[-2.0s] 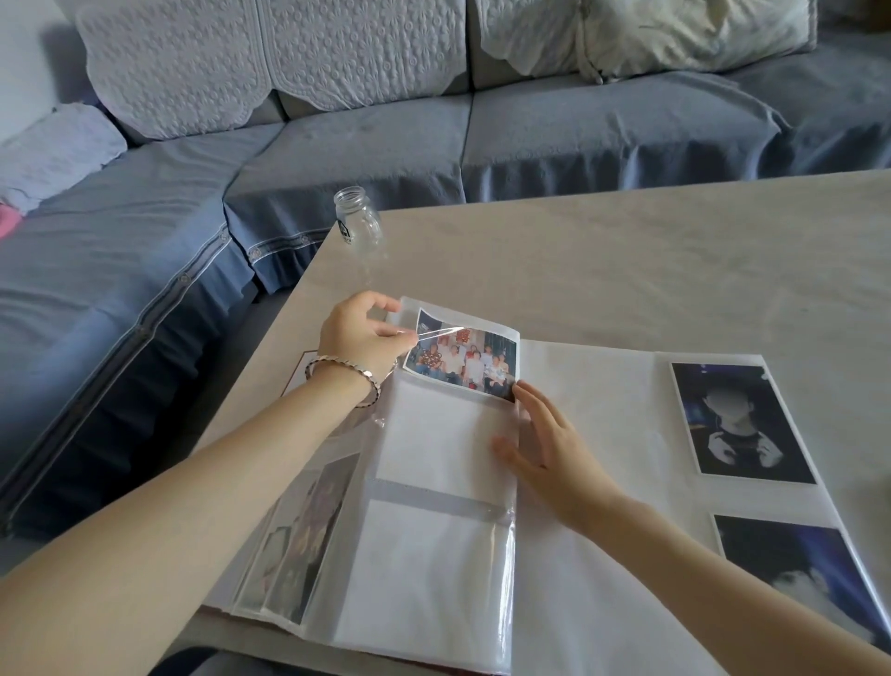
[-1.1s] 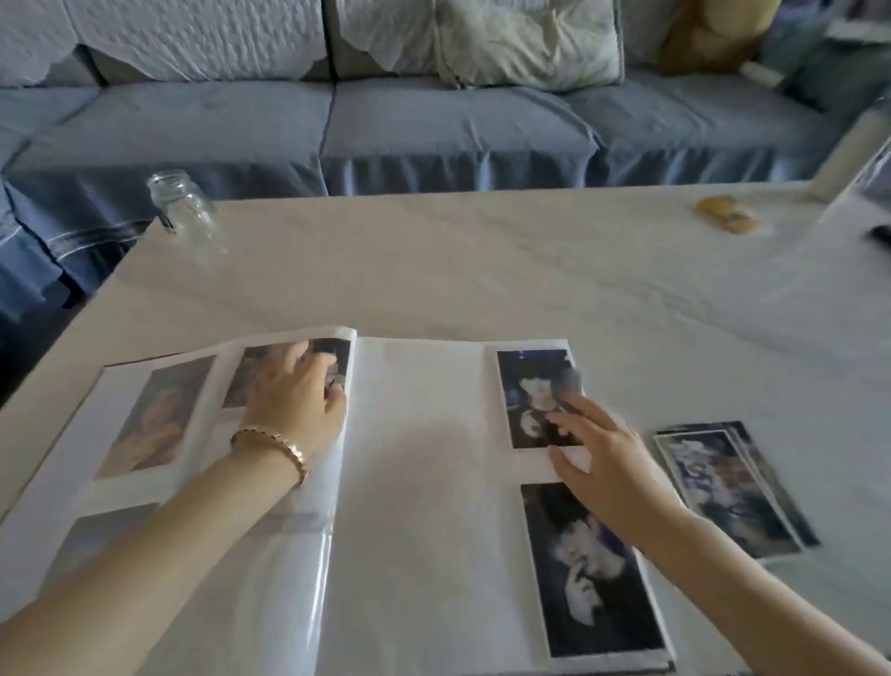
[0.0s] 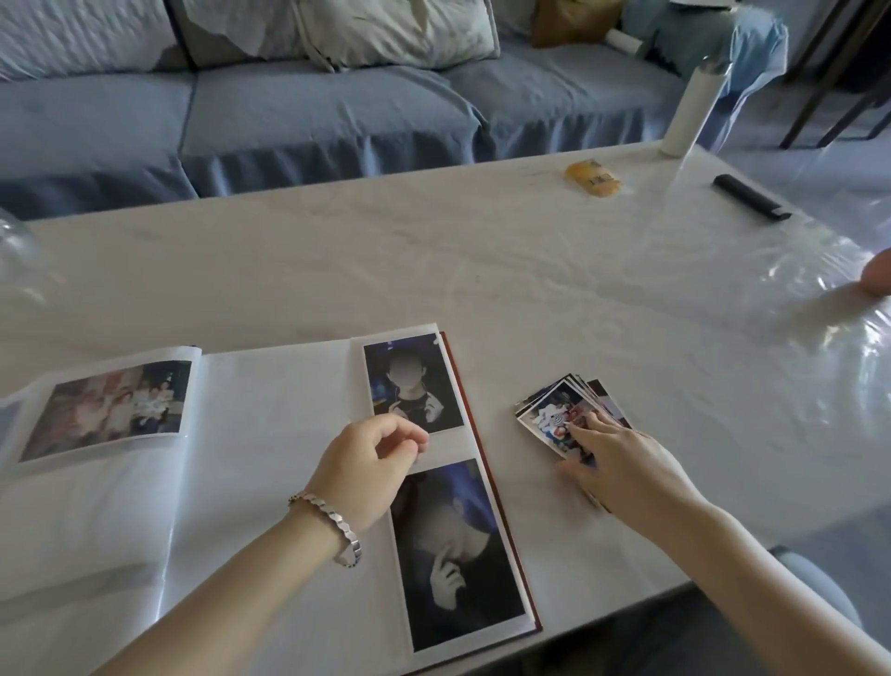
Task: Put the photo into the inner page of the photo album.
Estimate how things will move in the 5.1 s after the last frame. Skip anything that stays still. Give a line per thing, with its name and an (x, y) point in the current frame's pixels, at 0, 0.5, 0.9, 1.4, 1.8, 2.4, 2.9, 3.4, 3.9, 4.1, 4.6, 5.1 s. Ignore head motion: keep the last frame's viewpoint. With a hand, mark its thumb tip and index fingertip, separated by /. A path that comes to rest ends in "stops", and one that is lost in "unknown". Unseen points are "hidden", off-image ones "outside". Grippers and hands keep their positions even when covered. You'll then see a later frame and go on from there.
photo album with clear sleeves: (174, 530) (174, 530) (174, 530) (174, 530) (174, 530) (174, 530) (167, 536) (164, 540) (158, 542) (157, 544) (151, 548) (144, 555)
white-bordered large family photo: (571, 429) (375, 432) (14, 474) outside outside outside outside outside outside (10, 515) (8, 517) (14, 522)
left hand: (409, 437)/(433, 445) (379, 418)/(400, 433) outside outside outside outside outside outside outside outside outside outside
right hand: (554, 444)/(557, 415) (406, 450)/(393, 433) (173, 525)/(172, 486) (13, 617)/(52, 519) (9, 623)/(59, 524) (19, 618)/(57, 515) (68, 593)/(107, 483) (90, 579)/(119, 479) (94, 578)/(118, 481) (105, 572)/(123, 479) (118, 557)/(135, 475) (124, 557)/(139, 480)

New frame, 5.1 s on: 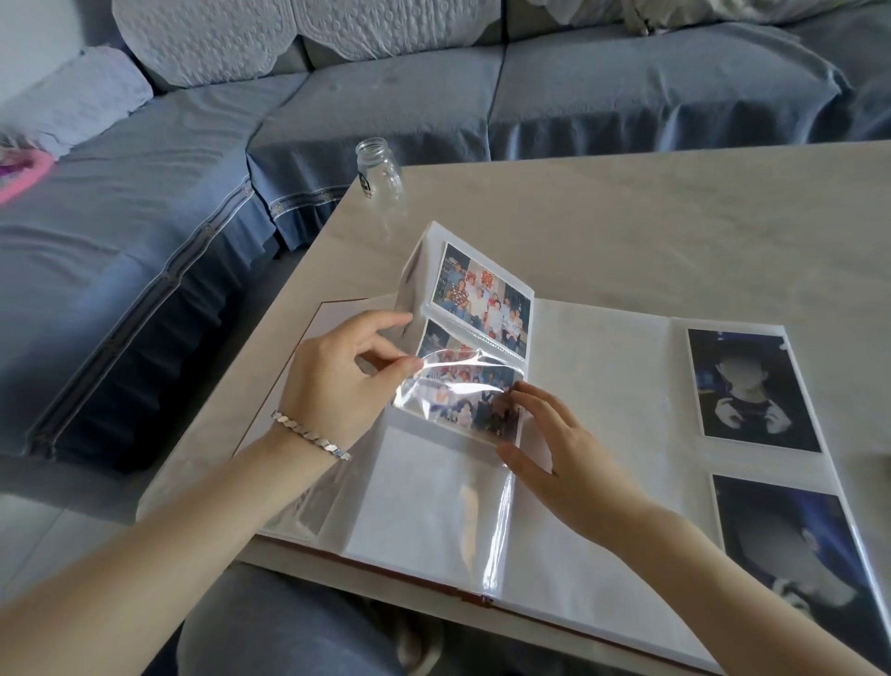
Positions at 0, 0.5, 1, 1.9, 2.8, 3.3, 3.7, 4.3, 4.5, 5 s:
sepia-toned group photo: hidden hidden outside outside (363, 391) (284, 423) (300, 483) (364, 504) (365, 502) (390, 502)
left hand: (421, 359)/(411, 315) (385, 383)/(401, 364) (458, 384)/(431, 351) (676, 420)/(721, 438) (336, 385)/(322, 372) (260, 419)/(241, 396) (279, 467)/(282, 448) (372, 485)/(353, 465) (373, 487)/(341, 459) (344, 449)/(341, 474)
right hand: (496, 442)/(501, 386) (481, 450)/(481, 384) (587, 463)/(567, 428) outside (471, 442)/(462, 380) (456, 444)/(448, 388) (456, 446)/(449, 393) (460, 447)/(450, 395) (462, 448)/(452, 396) (472, 436)/(453, 396)

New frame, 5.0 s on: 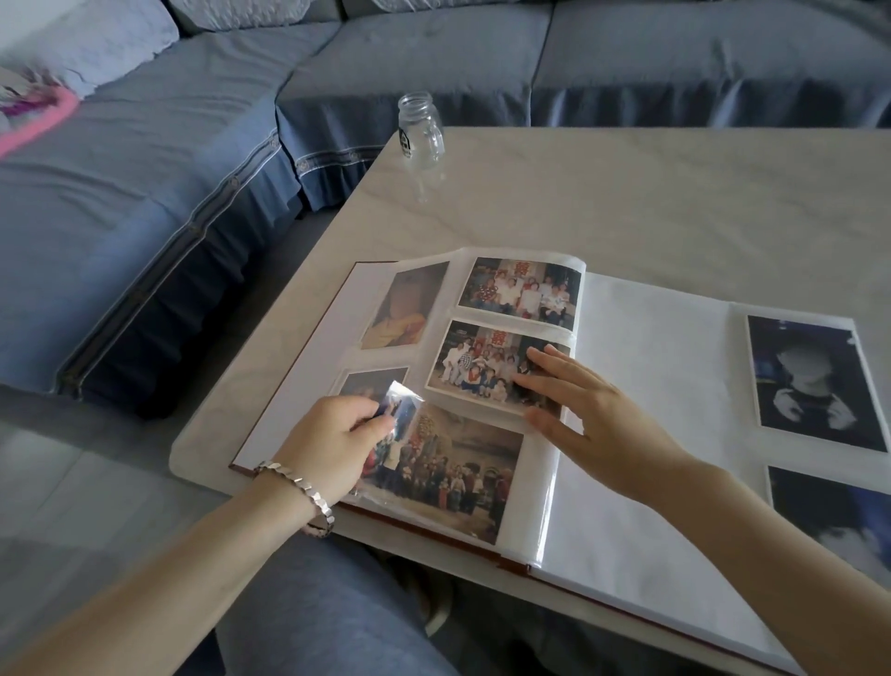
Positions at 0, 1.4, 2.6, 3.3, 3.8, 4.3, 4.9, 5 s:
sepia-toned group photo: (443, 467) (469, 472) (473, 475) (477, 466) stops
white-bordered family photo with red sign: hidden hidden hidden hidden outside outside (854, 436) (824, 422)
left hand: (388, 411)/(382, 436) (413, 418)/(404, 392) (408, 420)/(404, 387) (457, 423)/(463, 384) (699, 376)/(722, 374) (804, 434)/(853, 444) (801, 401)/(787, 407) (775, 386)/(770, 394)
right hand: (524, 408)/(502, 367) (527, 409)/(506, 368) (526, 413)/(508, 366) (538, 414)/(518, 367) outside outside outside outside/(859, 433)

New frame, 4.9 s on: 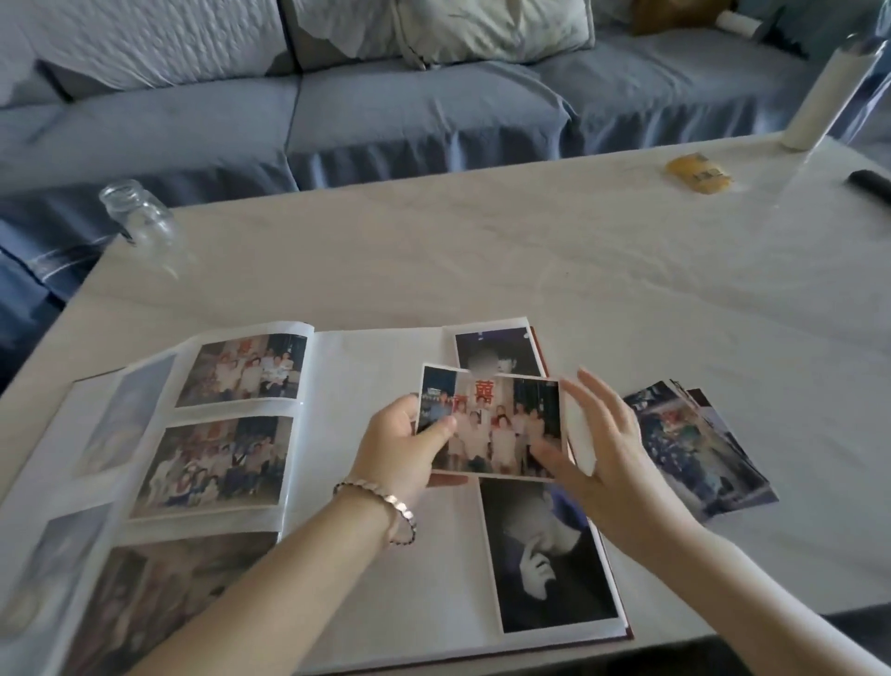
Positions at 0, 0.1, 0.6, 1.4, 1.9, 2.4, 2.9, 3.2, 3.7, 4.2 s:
white-bordered family photo with red sign: (490, 425) (477, 418) (506, 328) (413, 366) (391, 368) (369, 370) stops
group photo of people in dark clothes: (692, 453) (692, 453) (692, 453) (692, 453) (692, 453) (692, 453) (692, 453) (692, 453) (692, 453) (661, 423)
left hand: (457, 407)/(456, 414) (436, 402)/(438, 408) (402, 439)/(382, 415) (398, 432)/(375, 398) (398, 429)/(373, 396) (399, 429)/(373, 392) (401, 434)/(377, 404) (402, 439)/(387, 409) (439, 389)/(416, 348) (425, 428)/(445, 426)
right hand: (530, 444)/(538, 380) (522, 422)/(520, 412) (548, 326)/(543, 325) (450, 365)/(451, 368) (451, 360)/(441, 368) (423, 361)/(432, 360) (426, 361)/(428, 360) (427, 363)/(435, 352) (603, 421)/(610, 396) (671, 439)/(687, 465)

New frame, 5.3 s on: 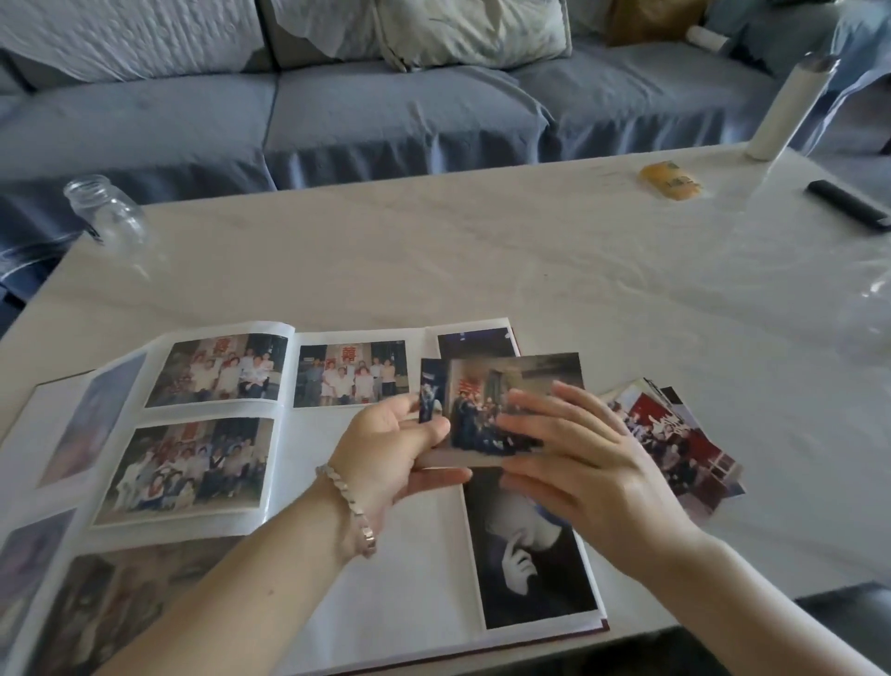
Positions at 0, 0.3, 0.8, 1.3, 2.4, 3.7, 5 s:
group photo of people in dark clothes: (501, 410) (426, 429) (488, 393) (483, 392) (381, 459) (342, 463) (344, 464)
left hand: (449, 419)/(453, 400) (378, 439)/(385, 413) unknown
right hand: (505, 469)/(497, 456) (487, 429)/(479, 425) (541, 404)/(536, 396) (536, 417)/(533, 419) (455, 440)/(446, 444) (405, 439)/(414, 445) (421, 441)/(432, 421)

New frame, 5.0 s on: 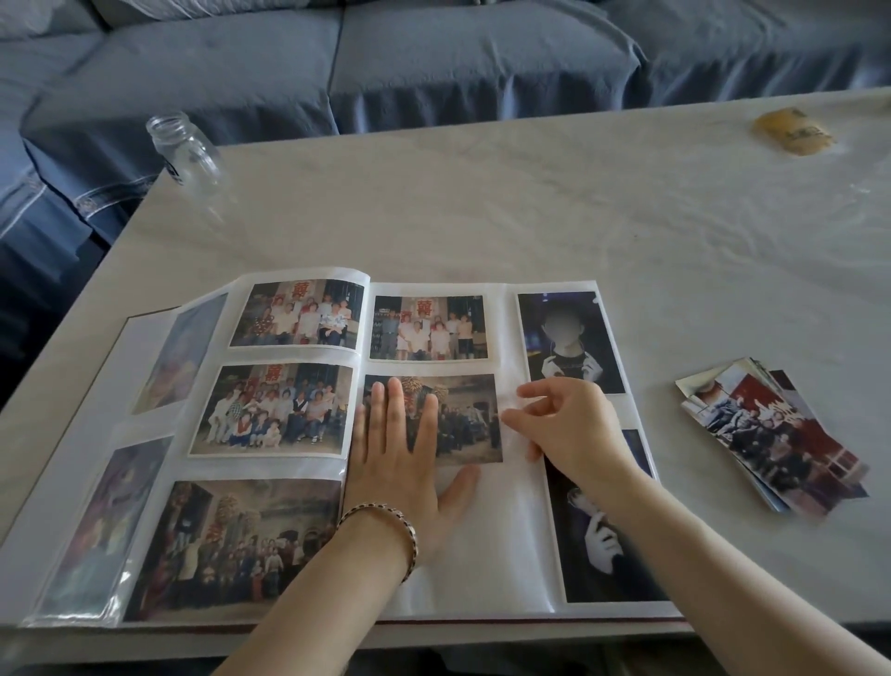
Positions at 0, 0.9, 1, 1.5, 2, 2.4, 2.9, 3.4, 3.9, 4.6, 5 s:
group photo with red backdrop: (773, 439) (783, 420) (795, 411) (609, 425) (650, 420) (608, 490) (598, 534) (574, 552) (503, 544) (427, 553) (424, 554)
left hand: (474, 467)/(430, 375) (512, 431)/(505, 377) (516, 433)/(511, 384) (536, 406)/(539, 390) (488, 437)/(479, 379) (476, 487)/(463, 409) (475, 471)/(464, 410) (472, 468)/(466, 403) (381, 417)/(410, 387) (374, 425)/(406, 398) (370, 434)/(398, 416)
right hand: (504, 403)/(513, 384) (754, 431)/(753, 446) (787, 429)/(790, 461) (607, 455)/(589, 409) (686, 420)/(674, 415) (644, 505)/(646, 490) (630, 518)/(631, 528) (601, 526)/(601, 535) (571, 513)/(559, 500) (498, 504)/(510, 493) (499, 503)/(509, 501)

